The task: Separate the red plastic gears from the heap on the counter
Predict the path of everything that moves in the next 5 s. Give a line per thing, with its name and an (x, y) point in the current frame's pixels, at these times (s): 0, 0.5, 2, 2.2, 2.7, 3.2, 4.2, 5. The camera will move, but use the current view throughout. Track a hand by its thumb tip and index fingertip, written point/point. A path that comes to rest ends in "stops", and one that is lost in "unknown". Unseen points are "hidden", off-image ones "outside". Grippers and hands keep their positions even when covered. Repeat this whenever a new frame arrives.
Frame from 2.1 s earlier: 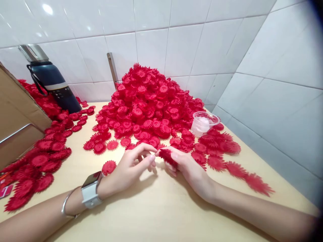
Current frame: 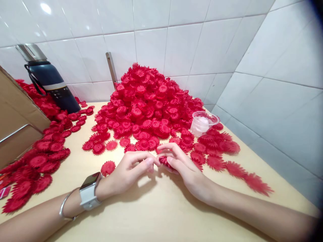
red gear-shaped piece: (165, 161) (170, 158) (167, 158) (165, 160) (172, 169) (168, 159) (160, 161) (157, 158)
left hand: (155, 160)/(162, 169) (155, 160)/(161, 169) (158, 163)/(162, 170) (158, 163)/(161, 173) (160, 165)/(163, 171) (158, 160)/(157, 168) (160, 167)/(163, 170) (157, 161)/(159, 161)
right hand: (166, 156)/(159, 152) (165, 155)/(162, 156) (164, 161)/(159, 151) (163, 160)/(156, 154) (165, 154)/(161, 160) (164, 162)/(167, 159) (159, 160)/(167, 168) (159, 161)/(157, 161)

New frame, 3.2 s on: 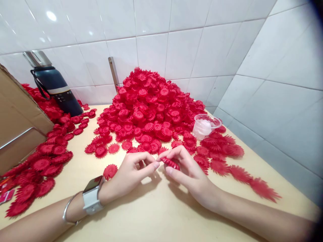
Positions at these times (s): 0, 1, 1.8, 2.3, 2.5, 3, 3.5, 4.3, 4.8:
red gear-shaped piece: (170, 163) (163, 165) (159, 162) (159, 163) (161, 163) (161, 163) (161, 164) (160, 165) (159, 166)
left hand: (160, 164)/(159, 173) (162, 171)/(165, 174) (159, 165)/(162, 165) (161, 169)/(163, 168) (163, 170)/(162, 169) (161, 170)/(161, 169) (160, 174)/(164, 179) (160, 166)/(163, 171) (159, 164)/(159, 168)
right hand: (166, 167)/(169, 163) (162, 164)/(170, 173) (161, 165)/(159, 165) (162, 165)/(161, 167) (163, 165)/(162, 170) (164, 163)/(165, 169) (165, 159)/(168, 170) (161, 165)/(166, 173) (162, 166)/(166, 174)

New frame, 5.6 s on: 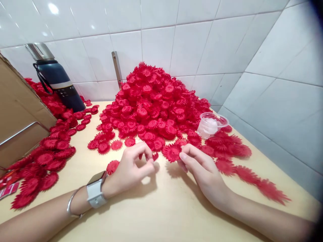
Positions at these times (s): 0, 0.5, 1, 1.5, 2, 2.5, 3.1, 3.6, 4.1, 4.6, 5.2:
red gear-shaped piece: (173, 153) (169, 172) (166, 162) (167, 162) (167, 165) (168, 166) (143, 151) (183, 208) (181, 201) (164, 162) (165, 163)
thick red gear stack: (153, 157) (156, 189) stops
left hand: (152, 161)/(150, 164) (163, 166)/(162, 175) (161, 162)/(161, 170) (161, 166)/(164, 171) (164, 170)/(162, 176) (167, 174)/(164, 177) (148, 149)/(144, 160) (175, 201)/(185, 203) (169, 192)/(182, 195) (164, 167)/(167, 169) (164, 165)/(170, 173)
right hand: (179, 153)/(185, 165) (172, 168)/(177, 179) (167, 163)/(181, 181) (166, 162)/(173, 178) (168, 167)/(173, 175) (169, 174)/(174, 180) (185, 151)/(190, 158) (178, 159)/(165, 167) (177, 156)/(170, 166) (168, 166)/(166, 170) (167, 166)/(168, 168)

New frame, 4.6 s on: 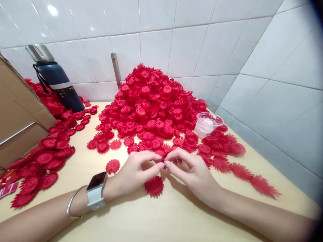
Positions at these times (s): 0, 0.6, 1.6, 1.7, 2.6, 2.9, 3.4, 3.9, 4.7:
red gear-shaped piece: (163, 160) (163, 161) (163, 161) (162, 161) (164, 163) (163, 164) (163, 164) (164, 164) (147, 146)
left hand: (162, 165)/(165, 167) (162, 163)/(167, 171) (163, 165)/(168, 171) (163, 165)/(167, 172) (165, 168)/(169, 170) (160, 165)/(165, 170) (161, 167)/(163, 171) (161, 165)/(163, 171) (145, 146)/(143, 155)
right hand: (166, 164)/(164, 167) (164, 164)/(166, 165) (164, 165)/(166, 167) (164, 164)/(165, 167) (167, 168)/(168, 172) (169, 171)/(169, 174) (167, 168)/(168, 173) (166, 167)/(169, 172) (183, 148)/(185, 154)

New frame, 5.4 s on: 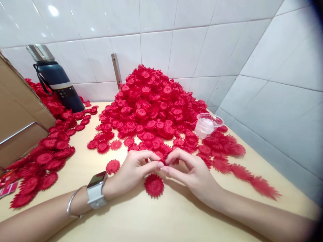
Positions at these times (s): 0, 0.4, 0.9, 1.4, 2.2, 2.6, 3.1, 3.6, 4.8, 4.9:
red gear-shaped piece: (164, 160) (164, 161) (166, 155) (162, 153) (163, 160) (163, 158) (163, 159) (164, 157) (157, 145) (157, 145)
left hand: (161, 164)/(163, 171) (163, 166)/(164, 173) (163, 162)/(164, 171) (158, 157)/(157, 166) (161, 163)/(160, 170) (163, 162)/(165, 168) (161, 162)/(163, 169) (160, 164)/(163, 169) (151, 147)/(152, 155) (150, 147)/(150, 154)
right hand: (163, 167)/(167, 168) (167, 165)/(167, 163) (176, 155)/(180, 161) (182, 146)/(185, 152) (166, 163)/(168, 166) (165, 161)/(167, 167) (164, 165)/(167, 167) (166, 165)/(170, 168) (172, 152)/(177, 161) (173, 151)/(177, 161)

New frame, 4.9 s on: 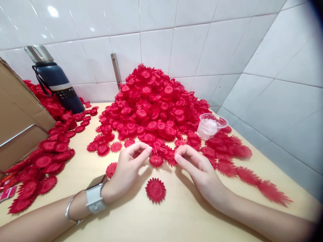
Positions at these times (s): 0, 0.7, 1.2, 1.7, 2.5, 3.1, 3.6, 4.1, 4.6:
red gear-shaped piece: (158, 148) (165, 160) (167, 161) (146, 146) (166, 164) (166, 162) (168, 164) (167, 160) (169, 163)
left hand: (151, 150)/(151, 157) (163, 161)/(163, 167) (165, 162)/(166, 169) (144, 142)/(145, 147) (163, 164)/(165, 168) (163, 165)/(166, 170) (164, 167)/(166, 170) (163, 164)/(165, 169) (164, 167)/(166, 168)
right hand: (175, 154)/(180, 164) (169, 163)/(170, 169) (171, 162)/(173, 170) (183, 150)/(185, 158) (168, 167)/(168, 169) (170, 166)/(171, 171) (168, 169)/(171, 172) (169, 166)/(173, 171) (167, 169)/(171, 174)

